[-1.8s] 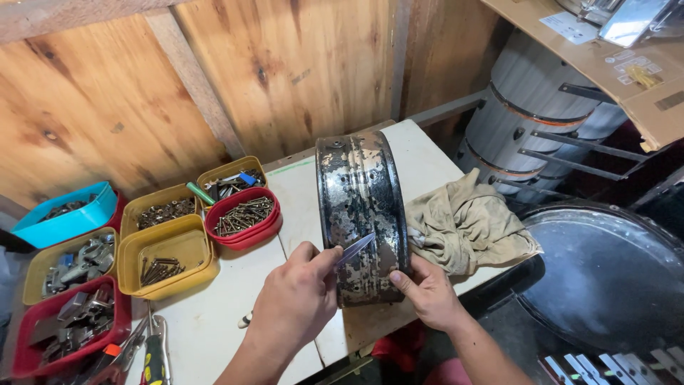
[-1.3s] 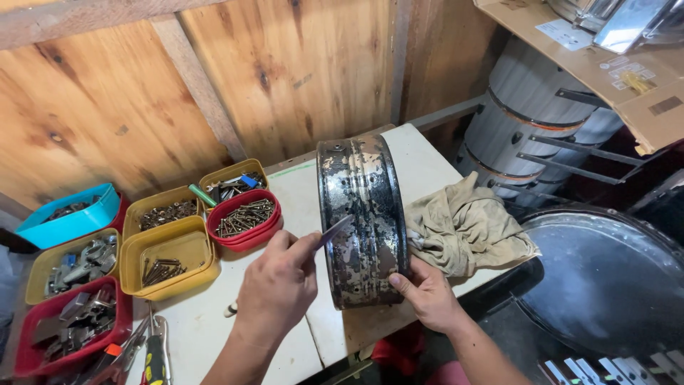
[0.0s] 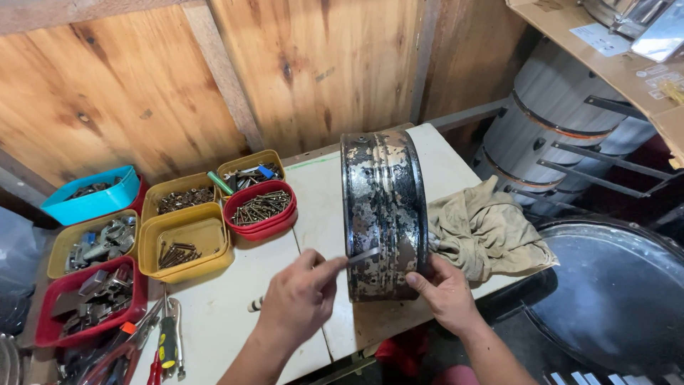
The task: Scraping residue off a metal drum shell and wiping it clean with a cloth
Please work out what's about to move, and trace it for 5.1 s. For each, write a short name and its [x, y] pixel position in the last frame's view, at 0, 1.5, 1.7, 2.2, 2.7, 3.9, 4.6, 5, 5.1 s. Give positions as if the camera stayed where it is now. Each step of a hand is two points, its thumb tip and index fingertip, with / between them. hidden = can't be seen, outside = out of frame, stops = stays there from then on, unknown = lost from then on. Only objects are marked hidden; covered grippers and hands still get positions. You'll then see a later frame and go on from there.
small knife: [353, 259] [376, 275] [365, 259] [379, 265] [383, 281] [358, 279] [363, 265] [364, 265] [373, 277]
left hand: [331, 278]/[345, 258] [352, 286]/[367, 275] [343, 281]/[357, 264] [368, 297]/[373, 261] [385, 293]/[385, 266] [350, 300]/[352, 277] [352, 291]/[356, 264] [354, 297]/[358, 265] [361, 306]/[367, 273]
right hand: [408, 274]/[406, 261] [402, 284]/[397, 277] [402, 283]/[398, 276] [388, 263]/[405, 244] [388, 259]/[408, 236] [394, 262]/[401, 246] [397, 274]/[389, 270] [421, 241]/[404, 248] [423, 239]/[406, 247]

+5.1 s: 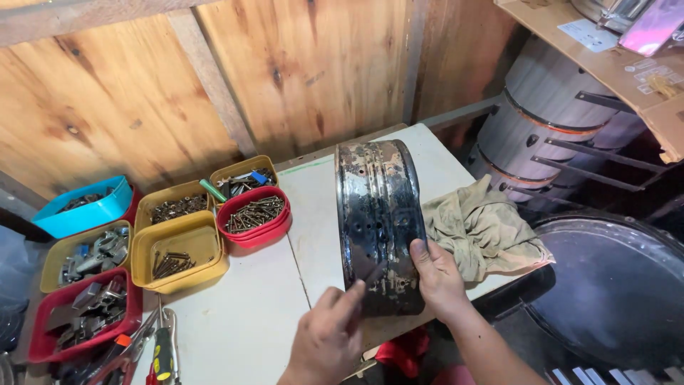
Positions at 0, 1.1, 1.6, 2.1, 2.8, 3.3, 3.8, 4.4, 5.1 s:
small knife: [367, 282] [364, 283] [359, 274] [384, 293] [370, 285] [371, 283] [370, 282] [374, 284] [384, 281]
left hand: [356, 312]/[361, 279] [357, 308]/[361, 277] [356, 301]/[355, 272] [366, 321]/[376, 287] [355, 321]/[362, 288] [360, 322]/[370, 287] [358, 320]/[367, 287] [360, 322]/[369, 290] [370, 320]/[380, 289]
right hand: [416, 242]/[400, 251] [384, 292]/[379, 273] [383, 292]/[378, 274] [386, 294]/[381, 283] [388, 290]/[387, 262] [377, 278]/[383, 264] [374, 278]/[380, 268] [377, 281]/[379, 269] [389, 279]/[385, 272]

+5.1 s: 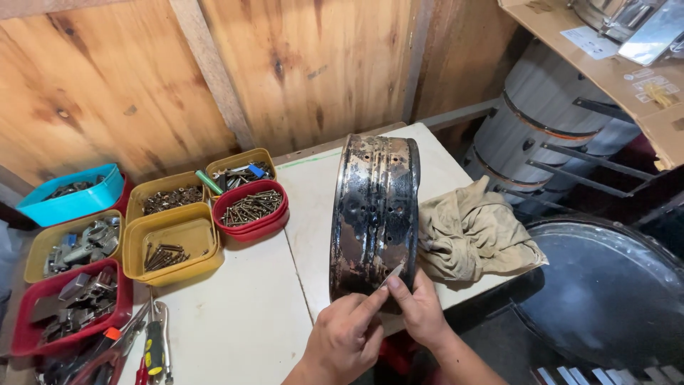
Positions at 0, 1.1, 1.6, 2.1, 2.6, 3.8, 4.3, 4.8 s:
black metal drum shell with flaking paint: [375, 219] [375, 214] [377, 221] [372, 221] [369, 218] [373, 203] stops
small knife: [389, 279] [338, 262] [358, 269] [365, 211] [359, 250] [353, 266] [356, 277] [363, 274]
left hand: [373, 318]/[385, 287] [333, 288]/[335, 263] [349, 299]/[350, 268] [359, 258]/[357, 214] [354, 300]/[353, 256] [349, 307]/[350, 269] [349, 309]/[351, 279] [352, 304]/[360, 277]
right hand: [392, 277]/[387, 270] [396, 289]/[387, 270] [404, 258]/[391, 262] [386, 278]/[377, 273] [386, 265]/[388, 278] [377, 274]/[373, 269] [371, 275]/[388, 260] [367, 276]/[386, 267]

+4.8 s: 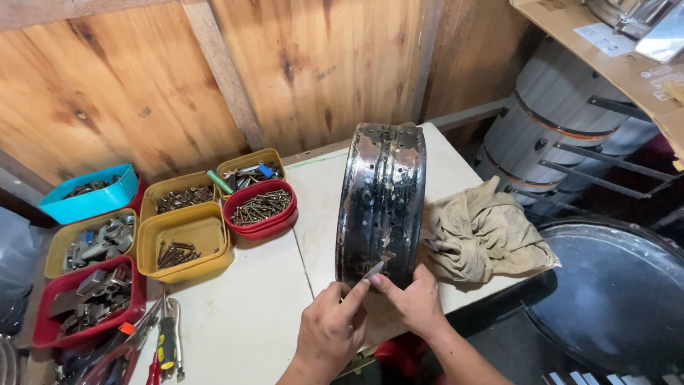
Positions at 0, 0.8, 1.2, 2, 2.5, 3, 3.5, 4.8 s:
small knife: [370, 275] [372, 276] [376, 274] [379, 280] [380, 277] [379, 299] [372, 299] [370, 283]
left hand: [359, 304]/[367, 277] [352, 304]/[366, 280] [356, 301]/[370, 276] [358, 310]/[372, 283] [363, 308]/[374, 280] [355, 327]/[372, 305] [352, 318]/[369, 304] [360, 318]/[366, 281]
right hand: [374, 277]/[393, 268] [372, 278]/[381, 269] [378, 275]/[390, 257] [381, 280]/[393, 256] [381, 277]/[389, 268] [396, 310]/[400, 277] [408, 290]/[406, 266] [396, 257]/[392, 243]

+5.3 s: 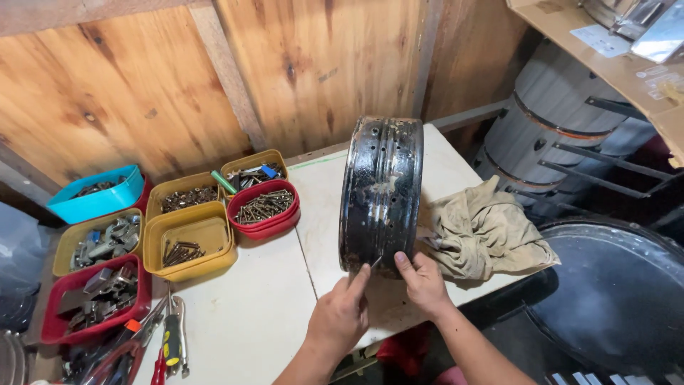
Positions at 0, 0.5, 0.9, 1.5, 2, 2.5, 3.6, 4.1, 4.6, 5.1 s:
black metal drum shell with flaking paint: [382, 197] [390, 203] stops
small knife: [373, 265] [354, 246] [365, 250] [363, 255] [377, 269] [378, 236] [374, 248] [374, 270] [373, 261] [381, 244]
left hand: [360, 301]/[369, 266] [350, 279]/[350, 246] [363, 286]/[363, 253] [357, 285]/[358, 253] [366, 304]/[372, 273] [371, 278]/[373, 240] [368, 285]/[370, 251] [368, 306]/[370, 271] [365, 295]/[368, 262] [376, 275]/[377, 244]
right hand: [399, 252]/[406, 269] [414, 212]/[418, 221] [406, 238]/[399, 238] [397, 244]/[424, 271] [415, 225]/[425, 250] [409, 226]/[406, 244] [407, 230]/[411, 253] [411, 221]/[407, 232] [409, 222]/[422, 250] [413, 225]/[422, 254]

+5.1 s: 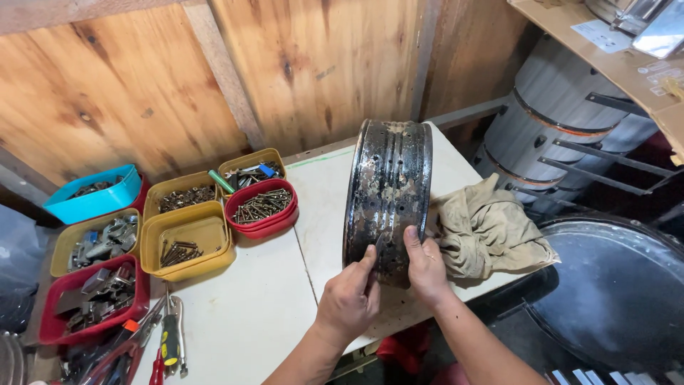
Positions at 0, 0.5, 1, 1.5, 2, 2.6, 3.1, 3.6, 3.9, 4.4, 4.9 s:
black metal drum shell with flaking paint: [388, 201] [389, 201] [389, 195] [390, 198] [386, 195] [383, 190] stops
small knife: [376, 246] [374, 265] [350, 267] [373, 258] [370, 239] [364, 258] [360, 288] [368, 250] [364, 263] [363, 280] [335, 238]
left hand: [371, 278]/[372, 246] [357, 296]/[371, 266] [343, 295]/[346, 267] [367, 290]/[368, 261] [367, 279]/[366, 242] [364, 297]/[363, 260] [360, 316]/[360, 290] [361, 287]/[363, 253] [359, 295]/[363, 265] [356, 312]/[360, 281] [337, 260]/[332, 234]
right hand: [409, 226]/[418, 255] [411, 222]/[400, 233] [389, 259]/[423, 279] [410, 203]/[422, 228] [406, 197]/[405, 219] [402, 186]/[401, 205] [398, 182]/[396, 201] [395, 191]/[404, 216] [395, 189]/[405, 216] [383, 205]/[389, 210] [390, 207]/[408, 234]

